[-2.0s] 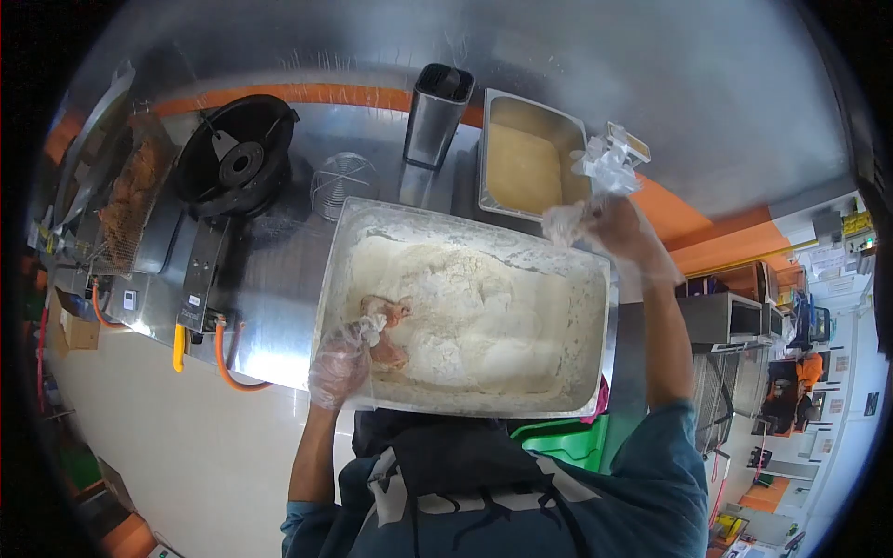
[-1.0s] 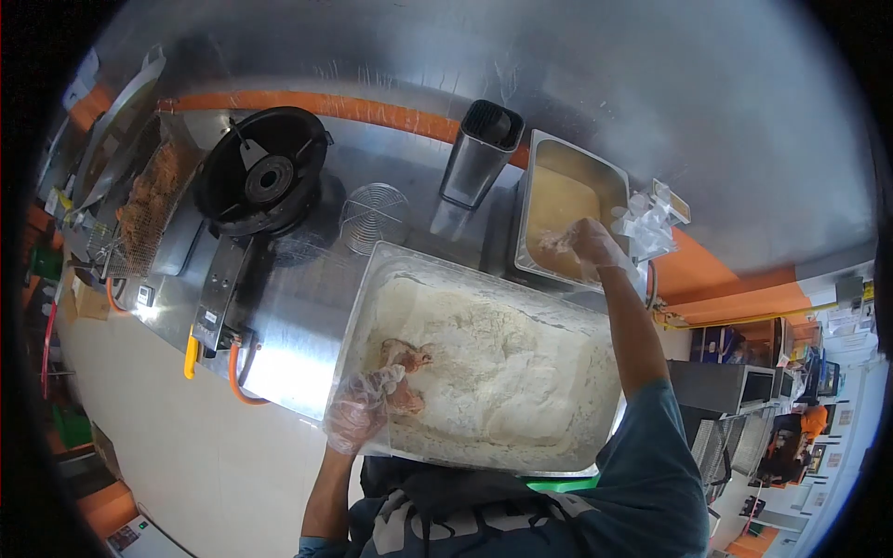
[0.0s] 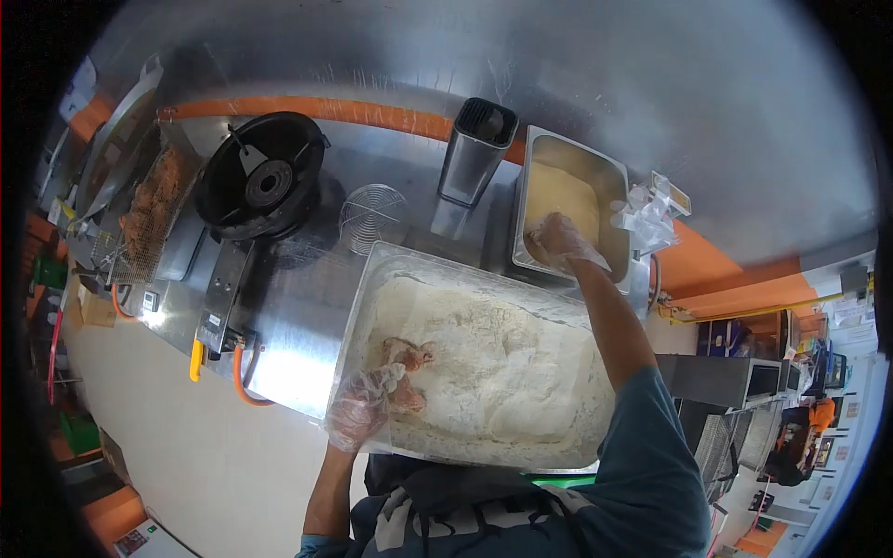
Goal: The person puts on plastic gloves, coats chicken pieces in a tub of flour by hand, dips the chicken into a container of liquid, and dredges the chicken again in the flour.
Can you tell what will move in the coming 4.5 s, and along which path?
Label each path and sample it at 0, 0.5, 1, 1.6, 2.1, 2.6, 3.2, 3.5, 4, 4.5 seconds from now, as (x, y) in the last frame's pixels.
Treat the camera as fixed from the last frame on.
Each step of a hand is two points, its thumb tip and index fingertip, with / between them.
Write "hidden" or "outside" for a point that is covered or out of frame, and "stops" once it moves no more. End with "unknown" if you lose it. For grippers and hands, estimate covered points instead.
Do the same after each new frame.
raw chicken piece: (536, 246) (541, 232) (555, 237) (517, 277) (408, 327) stops
raw chicken piece: hidden hidden hidden hidden hidden hidden (519, 342) (520, 336) (524, 325) (559, 334)
right hand: (540, 233)/(547, 232) (548, 225)/(561, 226) (565, 227)/(575, 224) (526, 278)/(547, 266) (448, 316)/(455, 311) (454, 347)/(456, 346) (540, 357)/(539, 338) (542, 354)/(540, 338) (531, 340)/(537, 331) (557, 330)/(556, 327)

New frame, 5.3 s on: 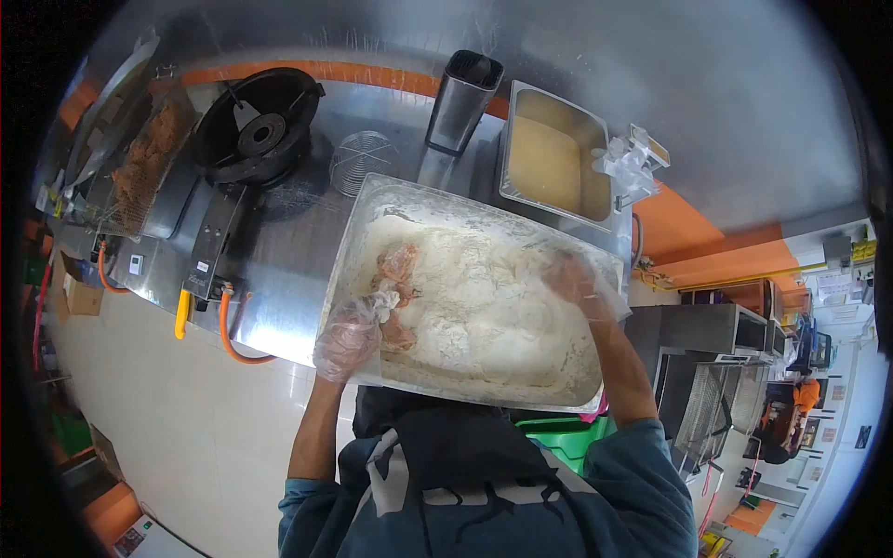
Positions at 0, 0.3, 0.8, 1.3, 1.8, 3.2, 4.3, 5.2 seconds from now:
raw chicken piece: (544, 272) (556, 260) (547, 168) (531, 184) (523, 188) (552, 152) (434, 244) (434, 244)
right hand: (555, 263)/(551, 263) (573, 244)/(575, 242) (559, 156)/(561, 149) (529, 184)/(533, 181) (559, 175)/(561, 168) (577, 136)/(579, 130) (510, 255)/(517, 250) (571, 279)/(574, 273)

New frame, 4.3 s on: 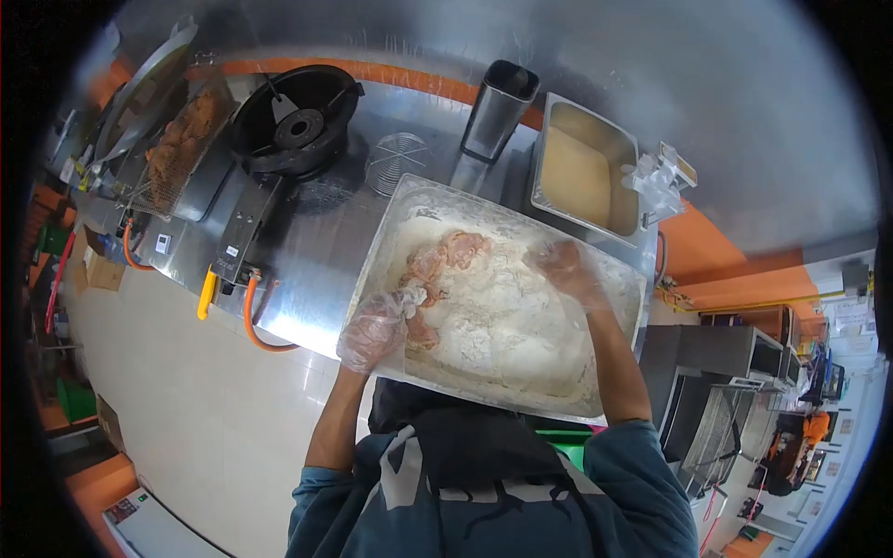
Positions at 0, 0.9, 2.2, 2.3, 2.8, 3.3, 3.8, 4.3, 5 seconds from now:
triangular raw chicken piece: hidden (577, 282) (589, 294) (577, 301) (597, 286) (610, 234) (557, 191) (565, 202) (564, 199)
right hand: (538, 263)/(544, 259) (595, 291)/(598, 286) (598, 293)/(605, 283) (593, 301)/(599, 289) (614, 278)/(617, 272) (646, 217)/(643, 210) (583, 184)/(582, 180) (587, 208)/(588, 208) (583, 195)/(586, 195)

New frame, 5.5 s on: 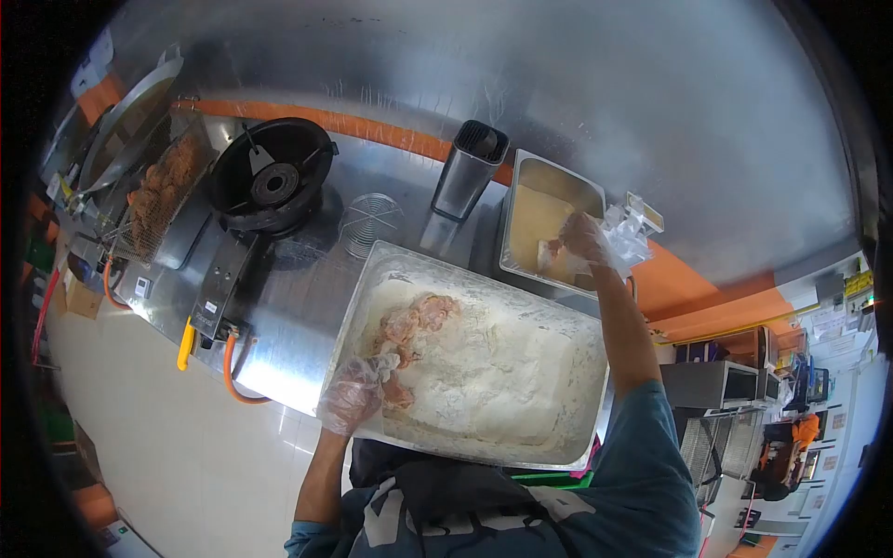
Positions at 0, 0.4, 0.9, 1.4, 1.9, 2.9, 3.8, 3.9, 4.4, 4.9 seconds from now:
triangular raw chicken piece: (548, 255) (537, 252) (555, 250) (566, 256) (568, 308) (509, 375) stops
raw chicken piece: hidden hidden hidden hidden hidden hidden (460, 367) (459, 367) (467, 384) (480, 386)
left hand: (374, 386)/(373, 372) (378, 391)/(379, 371) (376, 389)/(376, 370) (372, 389)/(373, 370) (376, 389)/(379, 366) (455, 398)/(459, 390) (455, 359)/(463, 359) (455, 364)/(459, 358) (470, 396)/(466, 386) (424, 394)/(439, 367)
right hand: (558, 236)/(567, 234) (544, 241)/(544, 238) (578, 224)/(577, 225) (591, 231)/(593, 229) (611, 300)/(602, 293) (540, 409)/(559, 363) (481, 402)/(484, 384) (481, 397)/(487, 382) (479, 394)/(491, 385) (488, 395)/(506, 381)

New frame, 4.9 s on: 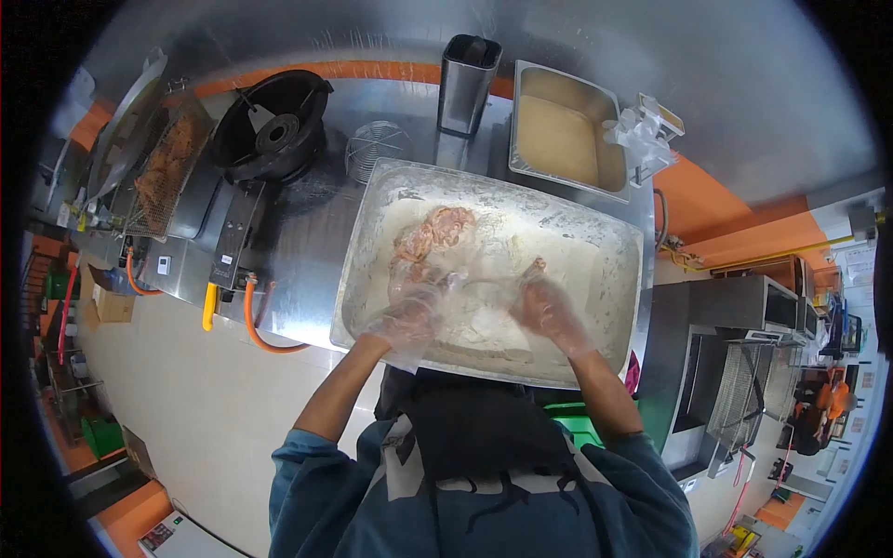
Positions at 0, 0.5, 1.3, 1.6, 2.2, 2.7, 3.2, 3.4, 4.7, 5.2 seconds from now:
raw chicken piece: (498, 294) (505, 305) (605, 262) (597, 190) (563, 171) (550, 166) (569, 159) (573, 157) (475, 330) (475, 330)
left hand: (438, 307)/(452, 276) (386, 306)/(395, 279) (382, 305)/(395, 279) (382, 309)/(394, 280) (384, 317)/(385, 284) (385, 330)/(381, 301) (383, 319)/(386, 289) (383, 322)/(384, 289) (445, 265)/(446, 227) (510, 267)/(517, 259)
right hand: (508, 302)/(527, 287) (516, 315)/(528, 297) (621, 251)/(633, 245) (625, 163)/(638, 171) (550, 143)/(559, 137) (540, 138)/(547, 136) (584, 128)/(593, 121) (584, 125)/(593, 120) (496, 306)/(498, 292) (573, 317)/(576, 309)

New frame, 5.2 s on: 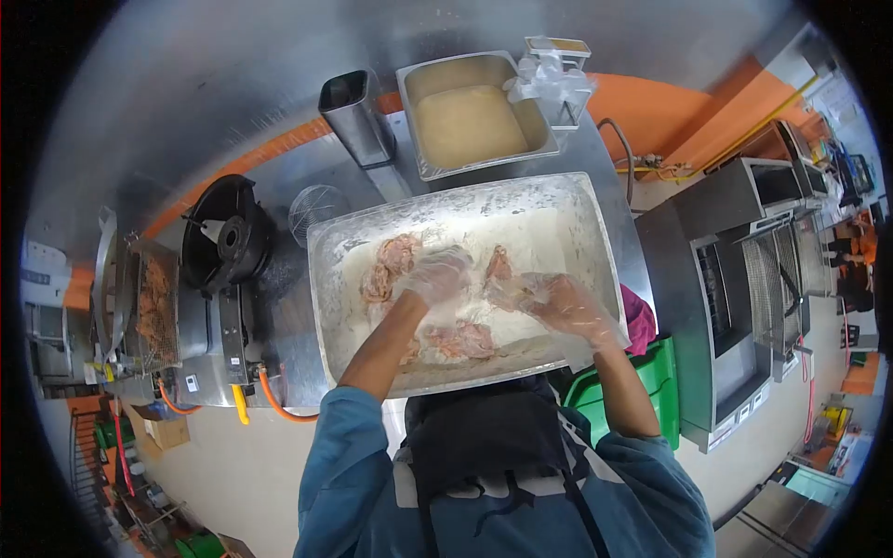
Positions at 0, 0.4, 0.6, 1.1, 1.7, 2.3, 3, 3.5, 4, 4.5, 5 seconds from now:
flour-coated chicken piece: hidden (433, 253) (430, 259) (410, 258) (471, 237) (573, 221) (556, 212) (446, 124) (453, 147) (452, 147) hidden
left hand: (459, 272)/(465, 261) (418, 252)/(419, 241) (392, 248)/(407, 244) (382, 258)/(399, 244) (404, 307)/(399, 283) (375, 350)/(355, 301) (359, 344)/(344, 309) (349, 341)/(339, 308) (356, 336)/(345, 311) (362, 340)/(349, 317) (374, 337)/(370, 315)
right hand: (526, 301)/(531, 289) (510, 276)/(502, 250) (478, 271)/(466, 234) (470, 265)/(456, 238) (470, 234)/(475, 214) (582, 201)/(584, 197) (582, 182)/(586, 179) (466, 108)/(468, 108) (460, 156)/(467, 141) (460, 146)/(474, 137) (473, 102)/(476, 101)

